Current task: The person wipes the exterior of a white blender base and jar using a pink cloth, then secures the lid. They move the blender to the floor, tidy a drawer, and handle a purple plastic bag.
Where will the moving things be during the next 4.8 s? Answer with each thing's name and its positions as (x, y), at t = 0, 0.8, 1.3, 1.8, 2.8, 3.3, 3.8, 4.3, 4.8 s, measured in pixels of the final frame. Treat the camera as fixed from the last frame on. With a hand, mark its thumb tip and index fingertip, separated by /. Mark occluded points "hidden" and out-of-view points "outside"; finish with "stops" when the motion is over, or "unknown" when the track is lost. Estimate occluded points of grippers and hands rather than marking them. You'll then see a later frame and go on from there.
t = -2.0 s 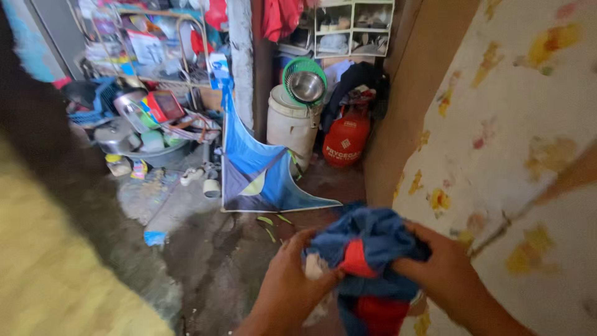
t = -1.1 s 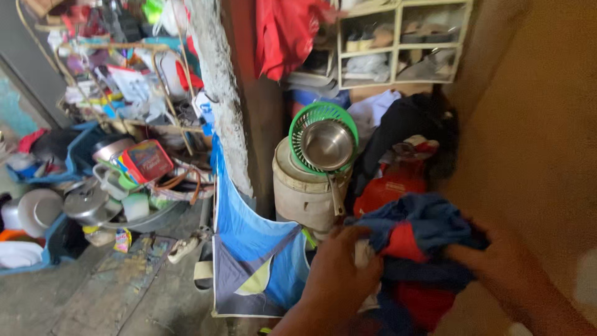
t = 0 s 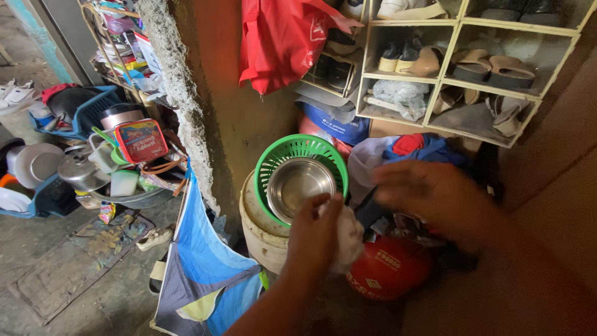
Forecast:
small white cloth: (347, 235) (432, 152) (433, 135) hidden hidden hidden hidden hidden hidden
left hand: (338, 198)/(333, 196) (309, 237)/(316, 247) (281, 238)/(275, 241) (229, 259)/(212, 253) outside unknown
right hand: (386, 197)/(382, 179) (426, 162)/(424, 148) (345, 163)/(346, 141) (266, 197)/(262, 170) outside unknown

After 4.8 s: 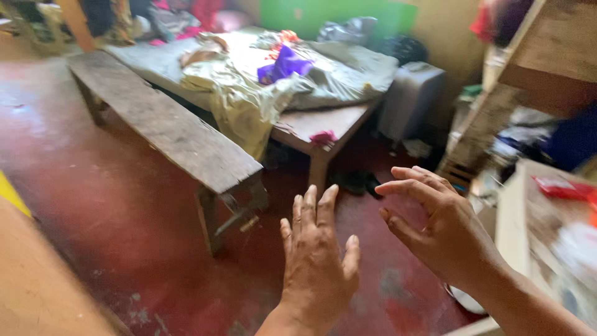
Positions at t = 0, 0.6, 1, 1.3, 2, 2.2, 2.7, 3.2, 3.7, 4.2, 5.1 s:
purple plastic bag: (284, 66) (284, 66) (284, 66) (284, 66) (284, 66) (284, 66) (284, 66) (279, 54) (304, 26) (348, 32) (419, 74)
left hand: (350, 237)/(327, 180) (327, 113)/(316, 80) (321, 78)/(310, 55) (312, 56)/(299, 35) (289, 43)/(279, 30) (279, 45)/(270, 32) (272, 52)/(261, 42) (279, 52)/(265, 40) (298, 23)/(292, 31) (368, 16)/(372, 14) (404, 55)/(401, 56)
right hand: (383, 214)/(379, 186) (345, 90)/(348, 77) (330, 62)/(330, 53) (319, 39)/(316, 31) (292, 43)/(291, 37) (286, 53)/(287, 41) (282, 71)/(287, 71) (288, 60)/(290, 59) (325, 19)/(327, 15) (352, 77)/(359, 76) (434, 77)/(437, 85)

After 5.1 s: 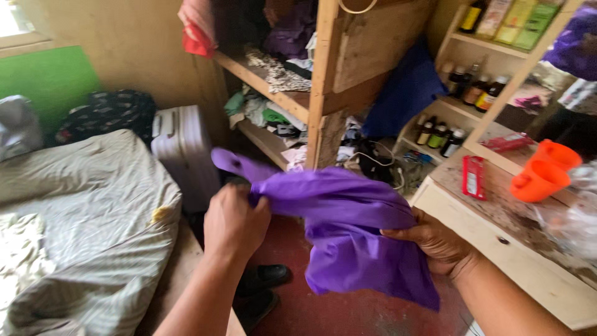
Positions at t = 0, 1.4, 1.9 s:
purple plastic bag: (350, 229) (420, 161) (430, 160)
left hand: (265, 197)/(251, 193) (415, 164)/(416, 161) (418, 157)/(420, 164)
right hand: (386, 225)/(366, 212) (475, 131)/(456, 135) (479, 151)/(469, 151)

